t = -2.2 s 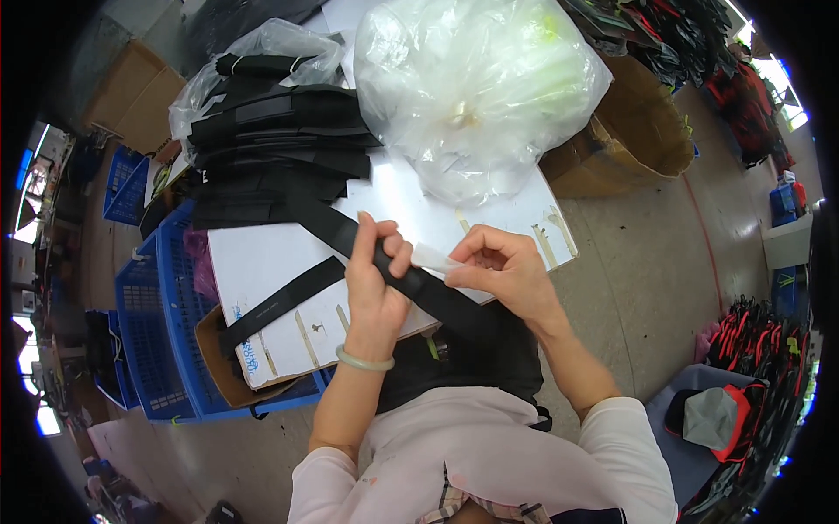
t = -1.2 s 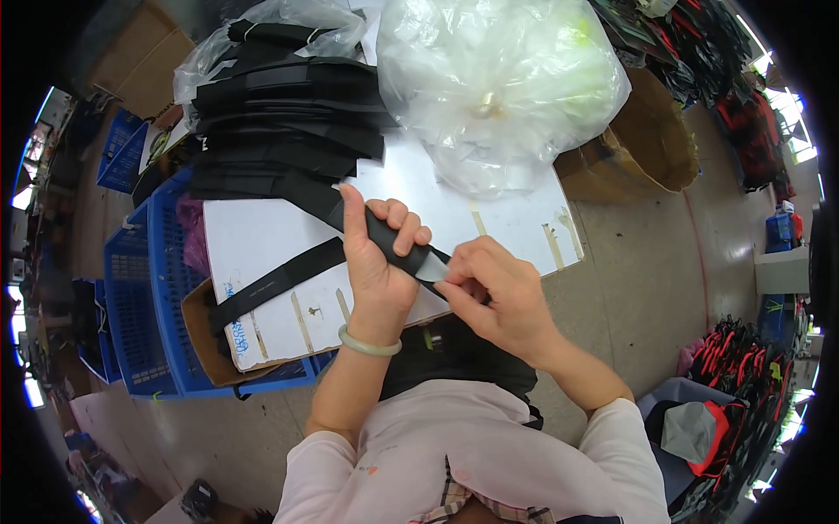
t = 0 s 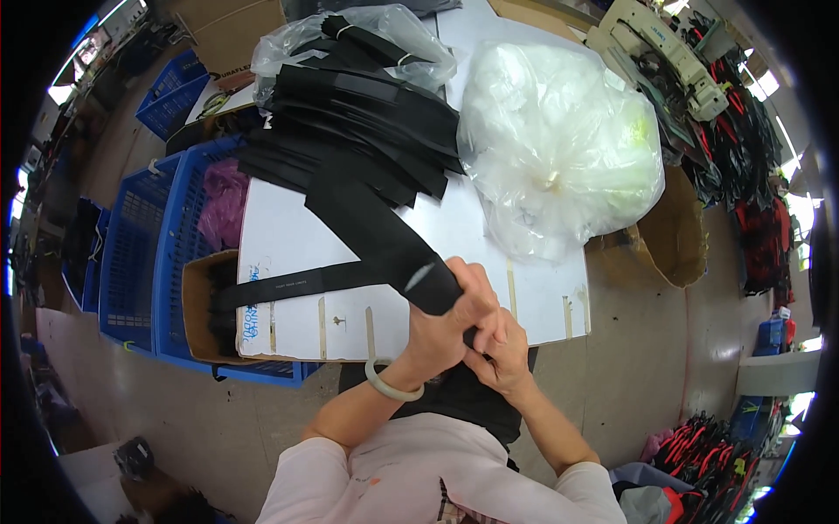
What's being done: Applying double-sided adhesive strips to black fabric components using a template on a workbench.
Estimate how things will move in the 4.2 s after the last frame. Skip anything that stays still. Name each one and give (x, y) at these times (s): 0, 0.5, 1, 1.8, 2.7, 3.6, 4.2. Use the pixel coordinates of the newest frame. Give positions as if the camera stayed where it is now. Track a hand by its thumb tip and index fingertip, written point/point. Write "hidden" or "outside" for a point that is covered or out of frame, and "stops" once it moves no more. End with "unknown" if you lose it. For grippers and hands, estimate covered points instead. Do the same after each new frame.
black fabric strap: (419, 272) (428, 282) (462, 259) (484, 326) (475, 326) stops
left hand: (478, 290)/(471, 305) (483, 317)/(482, 322) (453, 309)/(464, 299) (470, 363)/(498, 330) (479, 357)/(508, 331) (476, 353)/(500, 327) (493, 356)/(509, 330)
right hand: (458, 348)/(466, 336) (465, 350)/(475, 347) (519, 312)/(527, 300) (520, 348)/(525, 328) (523, 344)/(527, 329) (527, 341)/(532, 325) (407, 331)/(407, 318)

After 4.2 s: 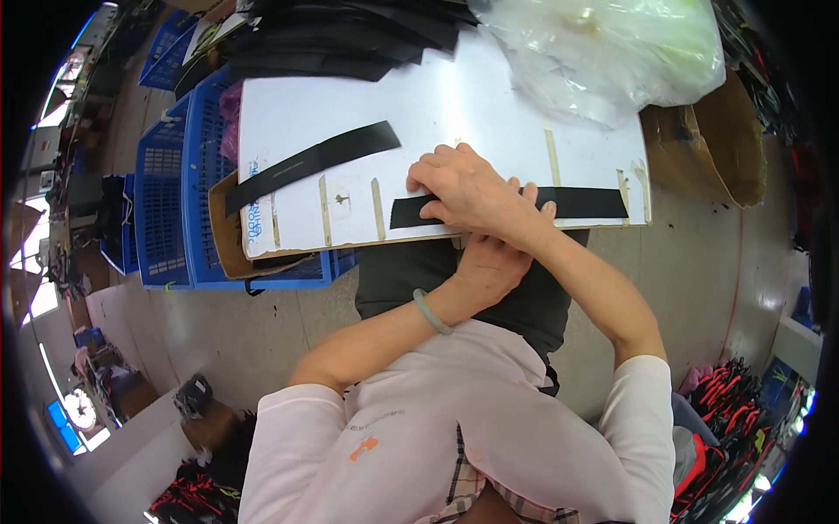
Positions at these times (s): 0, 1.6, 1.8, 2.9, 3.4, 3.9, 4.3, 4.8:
black fabric strap: (509, 204) (462, 229) (312, 135) (309, 174) stops
black fabric strap: hidden hidden hidden (320, 65) (283, 59) outside (394, 84) (432, 72)
left hand: (532, 241)/(550, 208) (518, 243)/(528, 223) (316, 159)/(321, 136) unknown
right hand: (426, 208)/(424, 192) (646, 139)/(636, 142) (631, 124)/(623, 129) (345, 80)/(349, 79) (326, 54)/(337, 56) (496, 6)/(507, 2) (517, 143)/(543, 120) (495, 131)/(497, 147)

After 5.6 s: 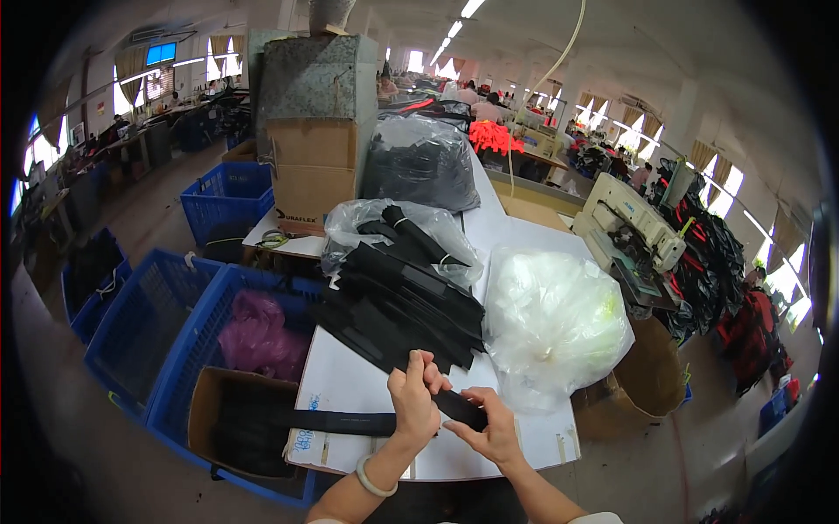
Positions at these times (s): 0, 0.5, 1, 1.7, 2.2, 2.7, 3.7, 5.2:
black fabric strap: (422, 385) (445, 396) (473, 402) (468, 403) (464, 400) (466, 401) (474, 408) (503, 424)
small translucent white strip: hidden hidden hidden hidden hidden hidden (506, 421) (534, 432)
left hand: (416, 350)/(433, 361) (437, 373)/(449, 380) (481, 381)/(479, 404) (488, 393)/(482, 413) (490, 400)/(483, 419) (491, 400)/(485, 418) (502, 424)/(503, 408) (534, 434)/(531, 427)
right hand: (459, 410)/(470, 399) (470, 436)/(482, 425) (501, 430)/(509, 422) (522, 376)/(523, 376) (520, 379)/(521, 374) (513, 382)/(520, 374) (516, 425)/(513, 430) (544, 441)/(550, 434)

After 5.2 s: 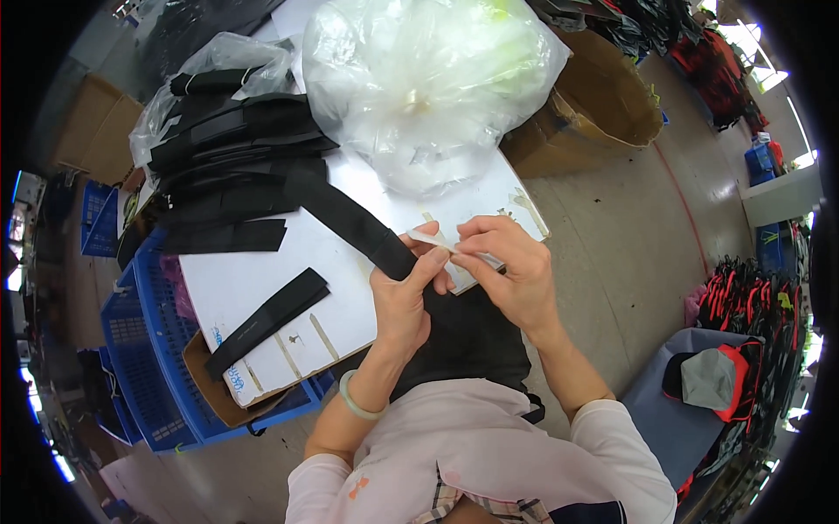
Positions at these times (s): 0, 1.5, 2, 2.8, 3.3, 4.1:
black fabric strap: (388, 253) (350, 266) (344, 264) (336, 265) (334, 259) (361, 266)
small translucent white strip: (443, 245) (411, 290) (391, 285) hidden hidden hidden
left hand: (442, 251)/(439, 234) (306, 227)/(340, 250) (298, 225)/(331, 244) (292, 227)/(323, 247) (327, 270)/(380, 260) (373, 295)/(389, 290)
right hand: (465, 255)/(469, 242) (430, 299)/(441, 289) (405, 326)/(391, 288) (392, 323)/(381, 285) (415, 327)/(414, 306) (446, 255)/(448, 245)

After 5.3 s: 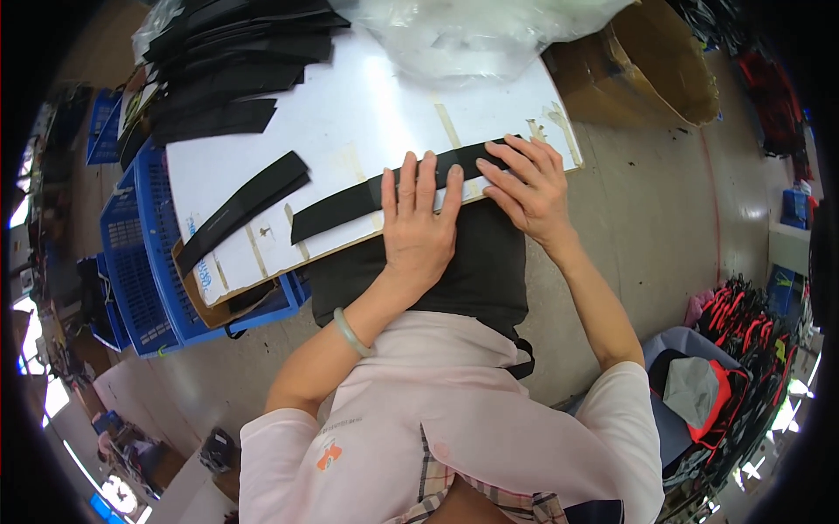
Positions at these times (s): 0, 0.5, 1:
right hand: (489, 188)/(486, 166) (501, 179)/(498, 157) (512, 152)/(527, 141)

